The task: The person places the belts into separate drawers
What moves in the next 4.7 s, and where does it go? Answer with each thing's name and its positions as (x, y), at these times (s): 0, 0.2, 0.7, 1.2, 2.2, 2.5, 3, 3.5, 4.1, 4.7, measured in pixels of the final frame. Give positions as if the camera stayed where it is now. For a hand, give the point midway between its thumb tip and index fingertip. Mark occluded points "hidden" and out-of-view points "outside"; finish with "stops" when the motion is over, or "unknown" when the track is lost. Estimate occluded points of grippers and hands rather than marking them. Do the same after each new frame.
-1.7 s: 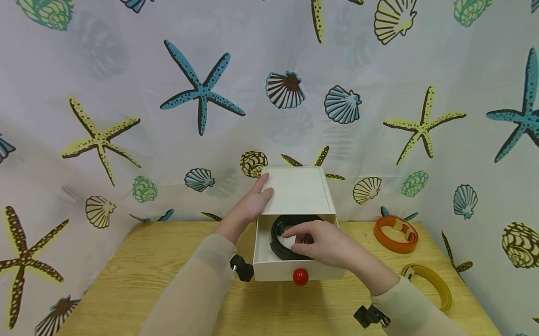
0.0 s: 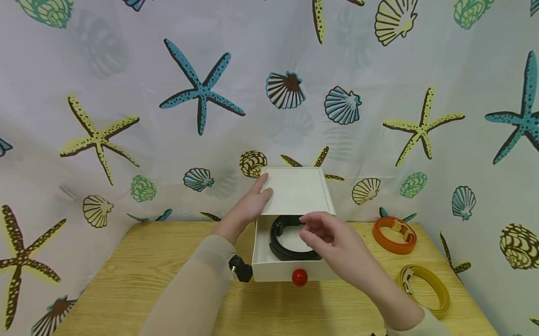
right hand: (282, 222) (284, 227) (287, 243) (287, 253) (288, 269) (287, 274) (285, 276) (282, 277) stops

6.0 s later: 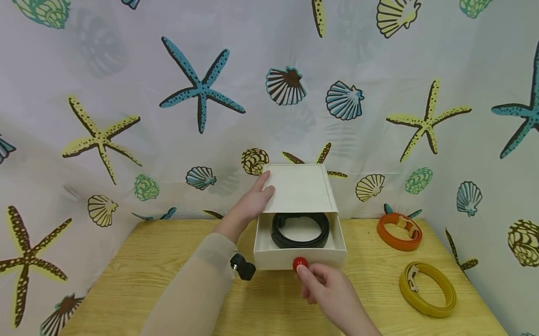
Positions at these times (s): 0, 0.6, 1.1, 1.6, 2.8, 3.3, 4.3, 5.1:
white drawer with red knob: (300, 251) (298, 241) (298, 234) (298, 230) (298, 224) stops
right hand: (282, 265) (278, 252) (280, 247) (278, 238) (280, 230) (281, 230) (280, 229) (281, 238)

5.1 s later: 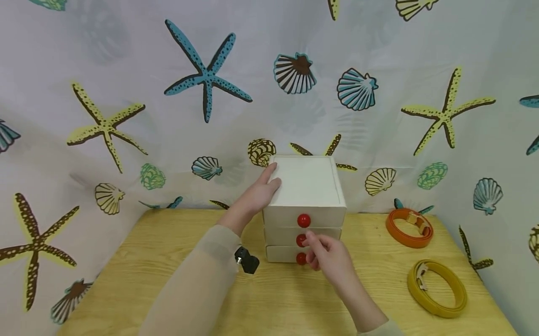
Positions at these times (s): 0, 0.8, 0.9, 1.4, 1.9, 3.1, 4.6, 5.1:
right hand: (287, 232) (286, 238) (285, 238) (284, 238) (284, 239) (282, 237) (282, 242) (281, 242)

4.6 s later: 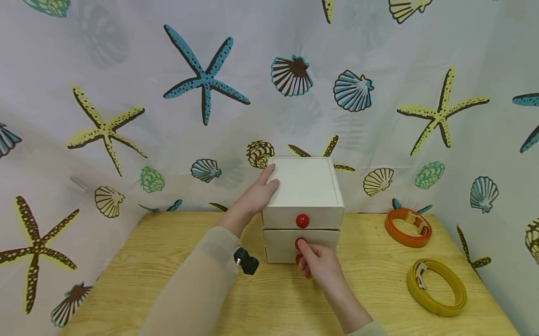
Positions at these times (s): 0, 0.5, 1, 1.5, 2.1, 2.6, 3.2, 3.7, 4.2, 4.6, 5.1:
white drawer with red knob: (302, 240) (302, 241) (302, 244) (302, 246) (301, 248) (301, 250) (301, 252) (301, 254) (302, 256) (302, 258) (302, 261)
right hand: (281, 242) (280, 243) (280, 245) (280, 248) (280, 251) (280, 252) (280, 256) (280, 257) (280, 261) (281, 263) (281, 266)

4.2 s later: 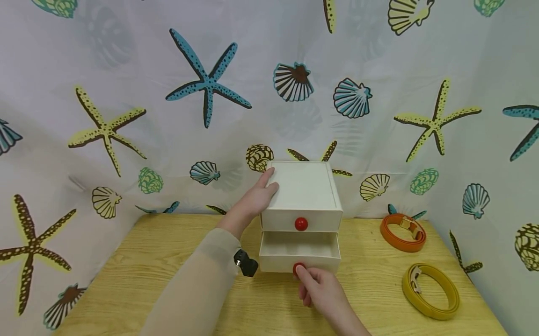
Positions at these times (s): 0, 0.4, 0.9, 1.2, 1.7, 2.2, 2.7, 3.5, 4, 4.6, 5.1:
white drawer with red knob: (300, 259) (300, 261) (300, 264) (300, 265) (300, 269) (300, 272) (301, 275) (301, 279) (301, 281) (301, 285) (301, 286)
right hand: (279, 263) (279, 266) (279, 269) (280, 272) (279, 275) (279, 277) (279, 280) (280, 284) (280, 287) (282, 294) (281, 295)

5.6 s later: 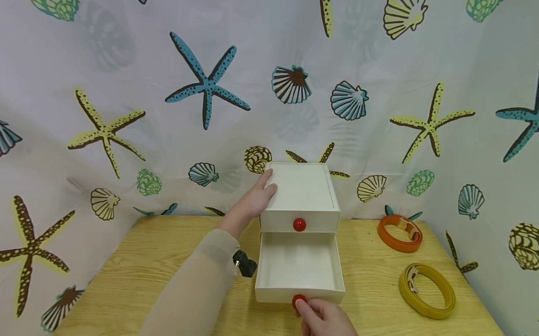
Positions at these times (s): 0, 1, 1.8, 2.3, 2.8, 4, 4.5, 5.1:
right hand: (280, 295) (287, 294) (304, 288) (323, 283) (353, 270) (398, 268) (391, 270) (400, 264)

